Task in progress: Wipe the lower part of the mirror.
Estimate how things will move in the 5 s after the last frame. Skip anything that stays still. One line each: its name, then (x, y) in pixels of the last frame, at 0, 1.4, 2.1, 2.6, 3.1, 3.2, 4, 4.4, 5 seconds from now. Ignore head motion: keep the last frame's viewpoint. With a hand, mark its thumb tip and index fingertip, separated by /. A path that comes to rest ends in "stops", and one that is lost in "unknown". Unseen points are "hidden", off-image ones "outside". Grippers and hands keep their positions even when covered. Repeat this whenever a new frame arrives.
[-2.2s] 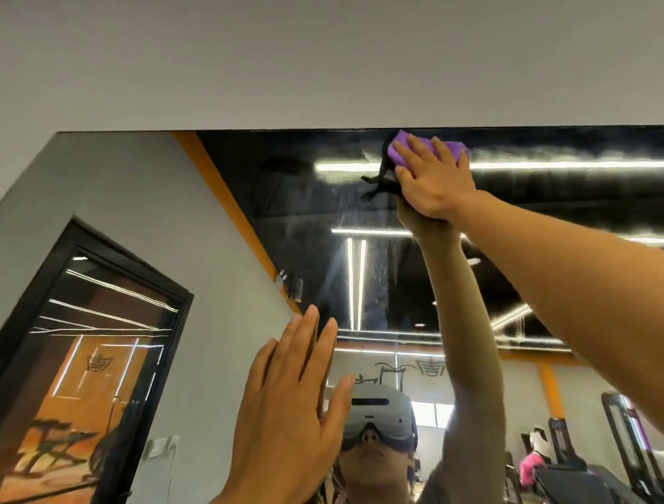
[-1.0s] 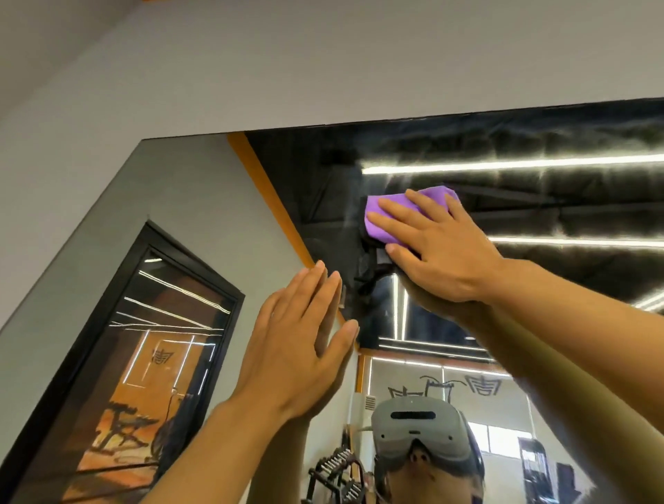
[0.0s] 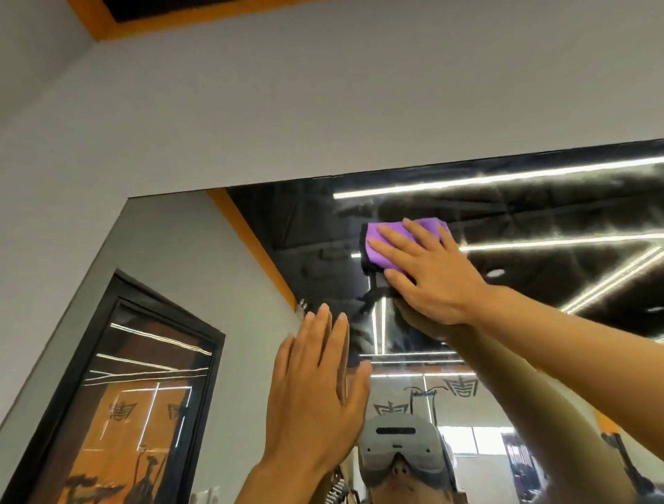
purple cleaning cloth: (405, 244) (355, 191) (368, 213) (382, 363) (402, 355) (405, 409) (512, 448) (494, 284) (567, 392)
left hand: (369, 369)/(337, 304) (299, 310)/(299, 300) (269, 330)/(256, 289) (319, 387)/(318, 344) (323, 394)/(313, 353) (332, 411)/(316, 364) (412, 463)/(382, 400) (462, 451)/(417, 378) (508, 461)/(428, 379)
right hand: (387, 266)/(373, 233) (334, 207)/(328, 183) (347, 230)/(340, 203) (367, 399)/(346, 359) (381, 389)/(364, 349) (383, 454)/(360, 401) (495, 502)/(458, 428) (474, 314)/(449, 273) (555, 442)/(513, 383)

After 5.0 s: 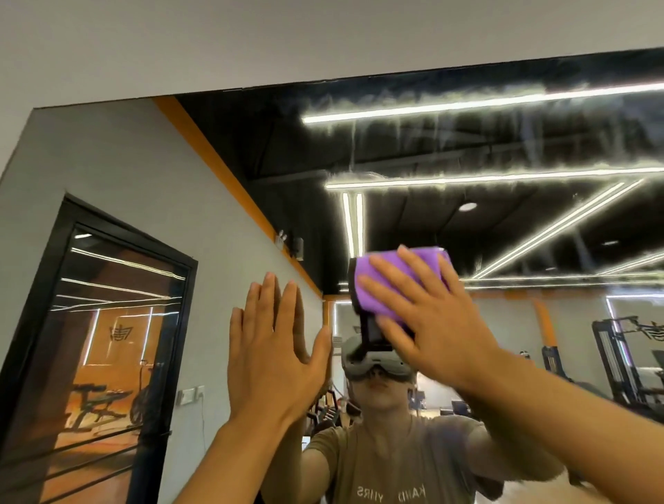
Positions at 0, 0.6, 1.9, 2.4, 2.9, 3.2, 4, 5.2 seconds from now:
purple cleaning cloth: (399, 283) (464, 332) (544, 219) (592, 274) outside outside outside outside
left hand: (328, 326)/(286, 272) (393, 331)/(357, 281) (462, 338)/(419, 289) (533, 346)/(499, 294) (568, 341)/(524, 291) (630, 349)/(584, 292) (645, 413)/(597, 348) (649, 495)/(591, 419)
right hand: (379, 317)/(364, 277) (444, 368)/(422, 321) (517, 249)/(503, 212) (577, 303)/(547, 265) outside/(627, 308) (662, 276)/(628, 237) outside (659, 309)/(635, 265)

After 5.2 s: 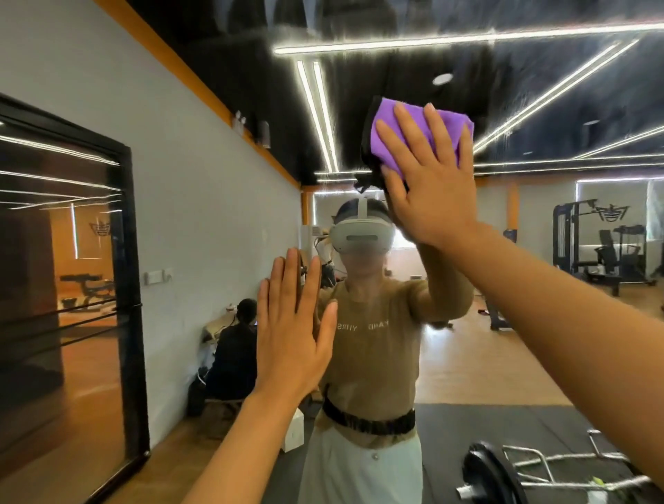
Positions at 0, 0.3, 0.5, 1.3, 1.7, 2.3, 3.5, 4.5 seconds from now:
purple cleaning cloth: (419, 136) (396, 318) (389, 310) (338, 301) (326, 172) (298, 156) (245, 299) (218, 307)
left hand: (331, 301)/(309, 255) (329, 304)/(310, 257) (322, 307)/(308, 258) (252, 312)/(226, 267) (242, 311)/(220, 265) (222, 313)/(205, 269) (182, 318)/(173, 274) (159, 328)/(150, 283)
right hand: (388, 165)/(389, 124) (372, 341)/(364, 299) (373, 343)/(353, 303) (325, 333)/(305, 294) (301, 203)/(300, 159) (274, 185)/(273, 142) (233, 327)/(218, 287) (205, 355)/(186, 307)

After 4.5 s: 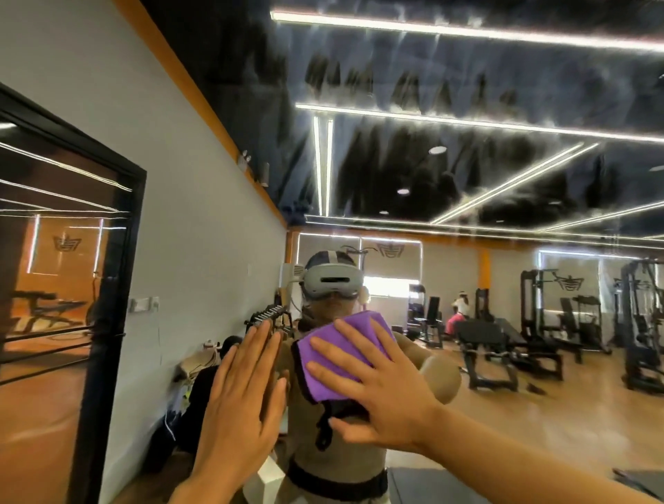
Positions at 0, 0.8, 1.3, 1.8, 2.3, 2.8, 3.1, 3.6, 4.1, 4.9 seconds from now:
purple cleaning cloth: (342, 356) (262, 340) (294, 198) (262, 244) (215, 316) (225, 171) (154, 290) (164, 152) (131, 361) (151, 429)
left hand: (285, 375)/(278, 326) (210, 375)/(195, 331) (193, 382)/(189, 334) (187, 386)/(185, 331) (170, 391)/(136, 325) (116, 363)/(128, 323) (82, 353)/(72, 305) (68, 354)/(66, 306) (60, 354)/(69, 310) (84, 402)/(76, 351)
right hand: (329, 408)/(310, 354) (250, 375)/(228, 339) (266, 221)/(268, 184) (258, 272)/(237, 239) (202, 353)/(185, 315) (201, 195)/(203, 161) (134, 324)/(117, 282) (131, 176)/(143, 144) (101, 395)/(93, 349) (123, 465)/(116, 412)

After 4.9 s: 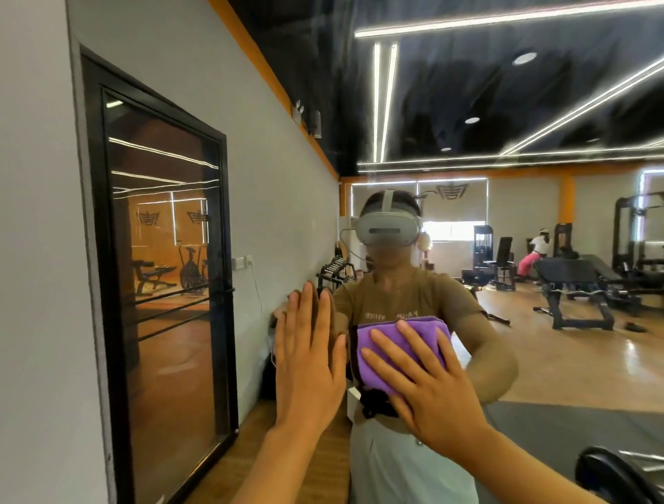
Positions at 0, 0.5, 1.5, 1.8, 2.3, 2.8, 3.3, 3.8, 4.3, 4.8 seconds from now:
purple cleaning cloth: (400, 356) (446, 231) (515, 332) (529, 288) (567, 273) (597, 178) (638, 346) outside outside outside
left hand: (340, 335)/(320, 291) (367, 339)/(340, 295) (425, 325)/(391, 282) (455, 331)/(398, 280) (472, 327)/(452, 277) (509, 325)/(476, 273) (535, 302)/(509, 251) (603, 315)/(571, 258) (615, 317)/(586, 261) (640, 312)/(596, 257)
right hand: (383, 386)/(367, 343) (410, 255)/(418, 210) (488, 357)/(481, 313) (503, 314)/(493, 269) (541, 302)/(533, 255) (585, 209)/(556, 174) (629, 383)/(602, 341) outside outside outside

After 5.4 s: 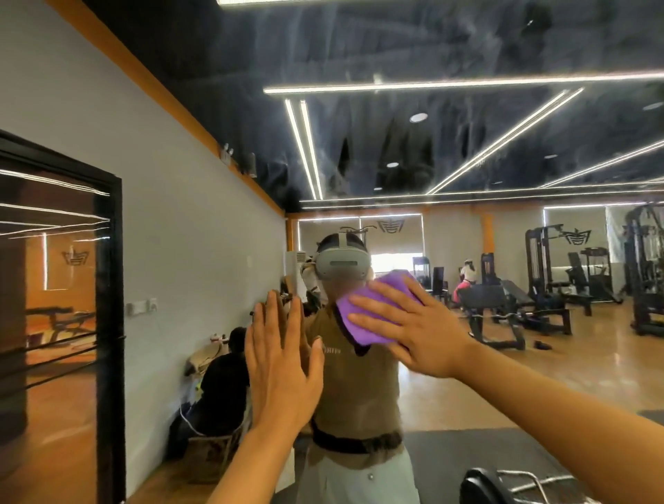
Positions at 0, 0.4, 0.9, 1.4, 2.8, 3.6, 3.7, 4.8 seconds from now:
purple cleaning cloth: (380, 309) (415, 258) (447, 261) (477, 342) (459, 266) (457, 389) (461, 325) (424, 318)
left hand: (316, 340)/(289, 296) (345, 327)/(325, 285) (373, 317)/(354, 276) (397, 322)/(377, 282) (389, 368)/(371, 322) (377, 423)/(354, 371) (376, 423)/(353, 371) (352, 426)/(328, 381)
right hand: (375, 334)/(352, 306) (400, 280)/(390, 243) (441, 284)/(422, 251) (463, 365)/(446, 327) (435, 288)/(432, 250) (437, 414)/(424, 373) (434, 346)/(432, 306) (393, 337)/(401, 300)

